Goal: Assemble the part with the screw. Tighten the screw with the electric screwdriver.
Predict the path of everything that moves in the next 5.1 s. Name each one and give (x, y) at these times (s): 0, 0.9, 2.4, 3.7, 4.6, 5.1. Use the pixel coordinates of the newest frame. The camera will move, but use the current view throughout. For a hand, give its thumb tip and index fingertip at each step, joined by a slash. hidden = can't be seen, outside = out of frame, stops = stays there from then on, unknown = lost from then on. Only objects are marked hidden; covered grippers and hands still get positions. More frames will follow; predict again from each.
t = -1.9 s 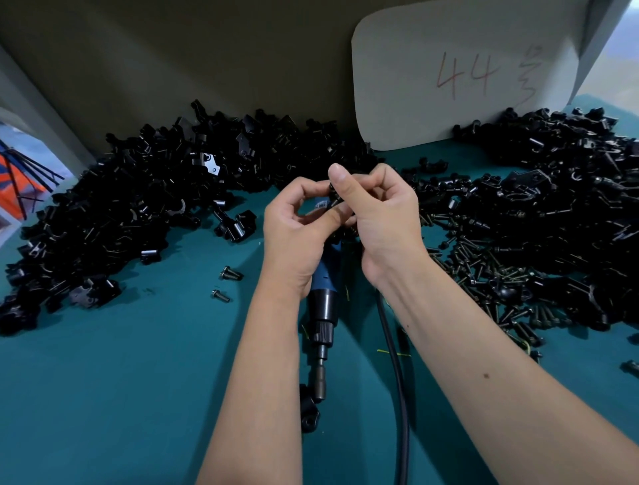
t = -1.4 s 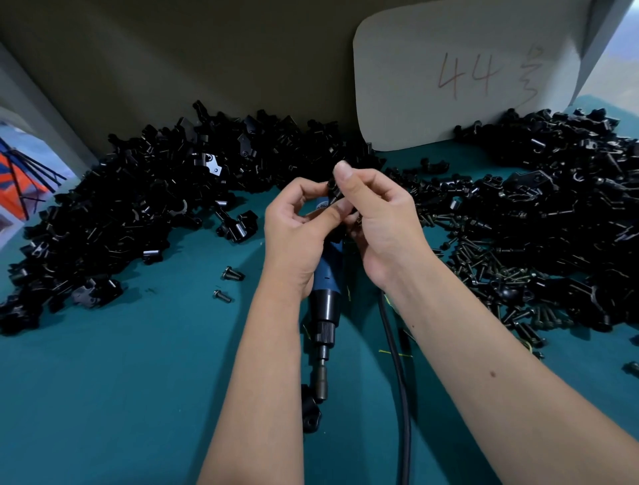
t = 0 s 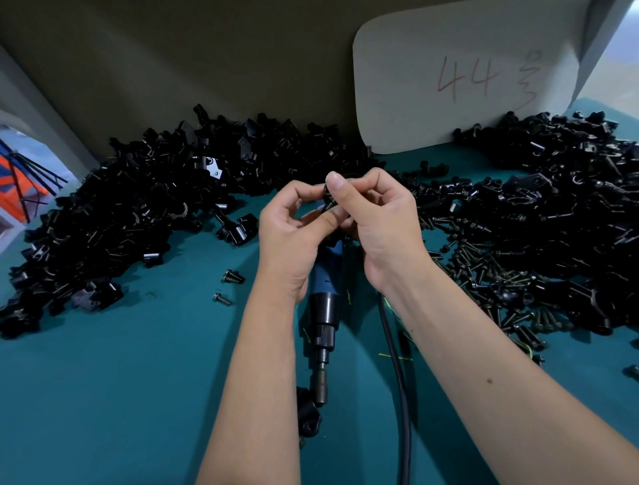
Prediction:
blue electric screwdriver: (326, 290) (326, 290) (326, 290) (481, 177) (474, 174) (472, 172)
black clamp assembly with screws: (332, 201) (323, 195) (287, 204) (320, 262) (325, 265) (325, 265)
left hand: (346, 209)/(330, 201) (318, 195)/(312, 192) (286, 190)/(284, 208) (331, 248)/(319, 260) (338, 251)/(330, 259) (338, 252)/(328, 262)
right hand: (328, 182)/(347, 197) (345, 175)/(331, 169) (302, 208)/(319, 185) (466, 130)/(476, 148) (450, 146)/(467, 155) (448, 145)/(465, 154)

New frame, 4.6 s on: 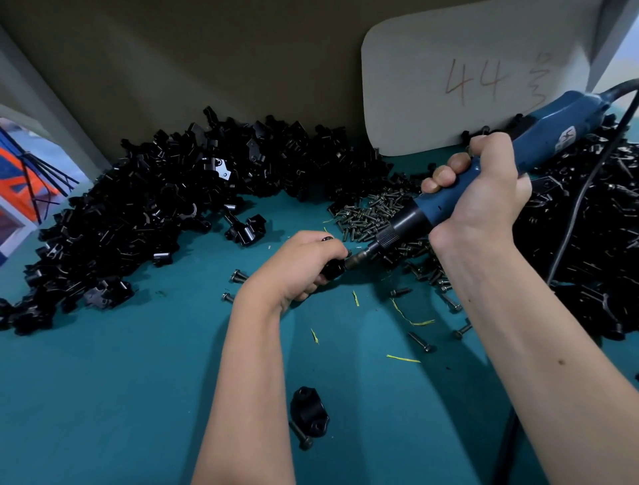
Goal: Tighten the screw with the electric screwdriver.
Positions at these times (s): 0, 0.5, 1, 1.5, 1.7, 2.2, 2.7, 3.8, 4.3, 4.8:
black clamp assembly with screws: (332, 266) (333, 266) (337, 265) (310, 232) (322, 246) (331, 246) (331, 244) (335, 240) (329, 234) (323, 252)
left hand: (346, 253)/(338, 260) (346, 253)/(336, 263) (350, 252)/(342, 258) (327, 226)/(312, 239) (358, 257)/(324, 261) (361, 253)/(329, 257) (357, 252)/(330, 251) (356, 247)/(342, 258) (352, 241)/(345, 248) (325, 234)/(328, 244)
right hand: (460, 149)/(477, 157) (458, 148)/(475, 157) (462, 143)/(479, 153) (505, 122)/(502, 147) (491, 126)/(493, 147) (476, 142)/(487, 159) (479, 141)/(490, 158) (479, 145)/(491, 159) (485, 138)/(490, 158) (501, 121)/(496, 138)

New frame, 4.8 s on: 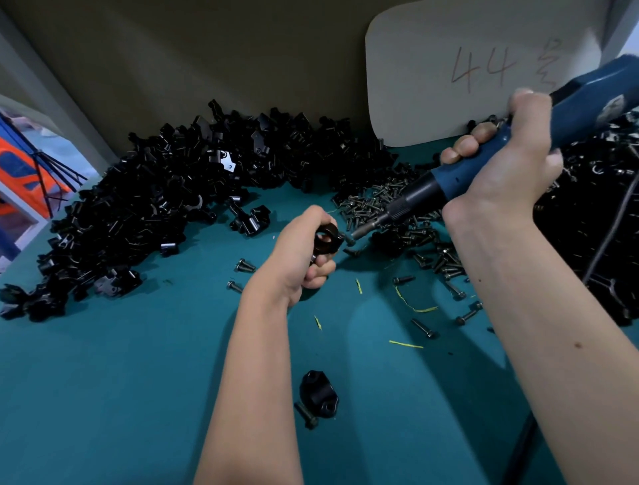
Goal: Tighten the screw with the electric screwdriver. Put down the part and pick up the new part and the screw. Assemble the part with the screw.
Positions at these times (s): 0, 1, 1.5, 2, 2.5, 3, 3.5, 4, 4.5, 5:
blue electric screwdriver: (494, 155) (483, 162) (370, 240) (374, 262) (377, 241) stops
black clamp assembly with screws: (326, 240) (284, 219) (291, 229) (315, 212) hidden hidden hidden hidden hidden hidden
black clamp half with threaded boss: (259, 218) (259, 218) (259, 218) (259, 218) (259, 218) (259, 218) (259, 218) (259, 218) (242, 198) (306, 206)
black curved clamp cap: hidden hidden hidden hidden hidden hidden hidden (481, 131) (362, 148) (368, 169)
left hand: (329, 223)/(331, 233) (291, 193)/(289, 214) (277, 191)/(296, 220) (299, 183)/(306, 200) (470, 140)/(452, 189) (597, 139)/(585, 171) (511, 154)/(517, 152) (482, 150)/(487, 149) (281, 215)/(260, 205) (305, 204)/(303, 198)
right hand: (505, 103)/(501, 121) (497, 83)/(485, 120) (339, 205)/(361, 191) (364, 187)/(377, 175) (515, 146)/(512, 165) outside (505, 147)/(518, 114) (487, 146)/(489, 147) (335, 165)/(352, 152) (348, 167)/(336, 161)

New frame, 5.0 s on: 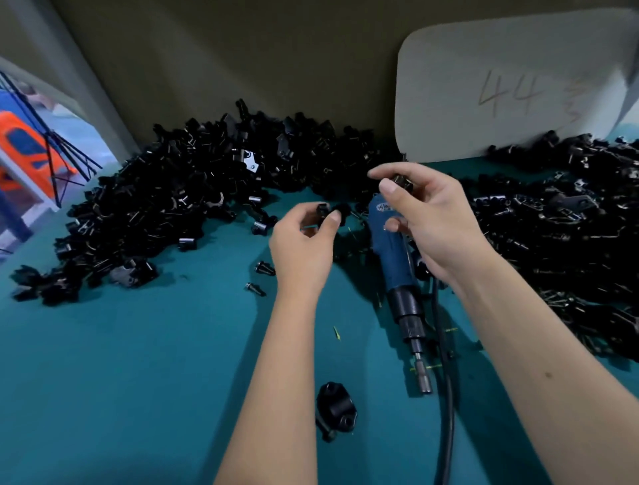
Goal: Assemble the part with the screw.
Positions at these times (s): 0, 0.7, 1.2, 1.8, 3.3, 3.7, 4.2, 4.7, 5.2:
black clamp half with threaded boss: (329, 214) (338, 220) (334, 215) (346, 206) (300, 217) (293, 219) (324, 231) (351, 233) (303, 224)
black curved clamp cap: (401, 184) (385, 193) (379, 195) (360, 196) (313, 201) (305, 204) (339, 218) (363, 224) (317, 208)
dark hex-head screw: hidden hidden hidden hidden (333, 259) (341, 236) (352, 203) (354, 212) (303, 197)
left hand: (331, 213)/(329, 206) (318, 199)/(352, 191) (331, 217)/(336, 205) (354, 209)/(360, 201) (307, 197)/(303, 198) (300, 201)/(297, 203) (334, 215)/(332, 212) (356, 226)/(359, 219) (309, 204)/(308, 207)
right hand: (380, 181)/(371, 173) (380, 207)/(384, 171) (378, 210)/(382, 177) (365, 210)/(363, 184) (397, 237)/(369, 223) (324, 250)/(321, 244) (356, 192)/(355, 199) (348, 194)/(380, 220) (361, 249)/(346, 242)

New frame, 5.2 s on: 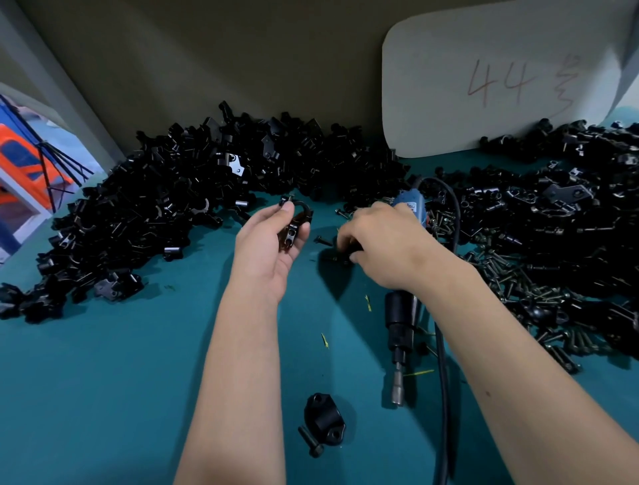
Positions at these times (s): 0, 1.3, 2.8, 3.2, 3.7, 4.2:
black clamp half with threaded boss: (290, 228) (321, 225) (329, 210) (327, 216) (321, 217) (321, 219)
black curved clamp cap: (302, 211) (335, 214) (342, 197) stops
dark hex-head screw: (287, 200) (321, 200) (327, 183) (324, 181) (321, 184) (322, 186)
left hand: (293, 207)/(293, 211) (333, 223)/(335, 216) (342, 203)/(339, 198) (332, 192)/(336, 197) (324, 193)/(336, 202) (326, 195)/(337, 201)
right hand: (350, 251)/(334, 244) (356, 180)/(352, 206) (342, 177)/(354, 190) (351, 177)/(348, 184) (349, 180)/(348, 192) (354, 187)/(345, 190)

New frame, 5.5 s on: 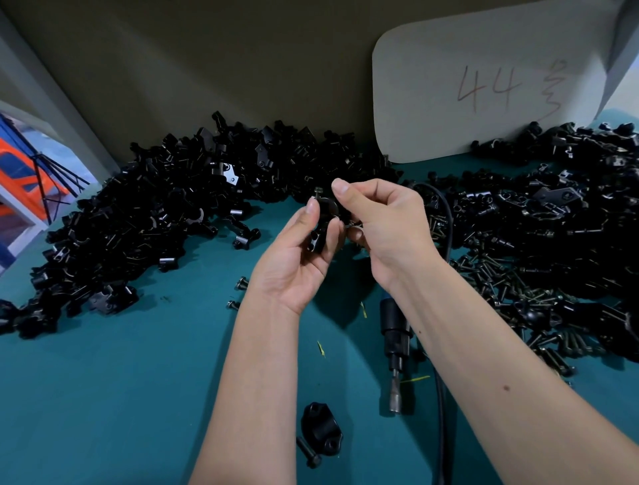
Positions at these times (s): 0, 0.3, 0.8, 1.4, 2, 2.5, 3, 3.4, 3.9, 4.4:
black clamp half with threaded boss: (318, 226) (322, 228) (332, 237) (334, 238) (333, 238) (331, 238) (319, 232) (314, 234) (316, 241) (322, 242)
black curved clamp cap: (332, 205) (332, 206) (339, 215) (339, 221) (338, 220) (335, 216) (333, 212) (331, 214) (332, 224) (337, 229)
dark hex-head screw: (318, 193) (322, 197) (336, 209) (337, 215) (336, 215) (334, 212) (323, 202) (318, 204) hidden hidden
dark hex-head screw: (343, 202) hidden hidden hidden hidden hidden hidden (341, 209) (335, 213) hidden
left hand: (319, 203)/(327, 206) (329, 212)/(322, 205) (343, 231)/(337, 218) (347, 236)/(338, 222) (347, 232)/(341, 220) (343, 233)/(336, 220) (324, 217)/(327, 213) (318, 213)/(324, 215) (326, 213)/(333, 220) (333, 217)/(344, 218)
right hand: (336, 185)/(342, 198) (339, 192)/(332, 193) (339, 193)/(348, 226) (337, 196)/(349, 236) (339, 202)/(353, 231) (341, 201)/(356, 227) (340, 190)/(364, 223) (340, 200)/(365, 227) (335, 214)/(360, 233) (332, 199)/(351, 233)

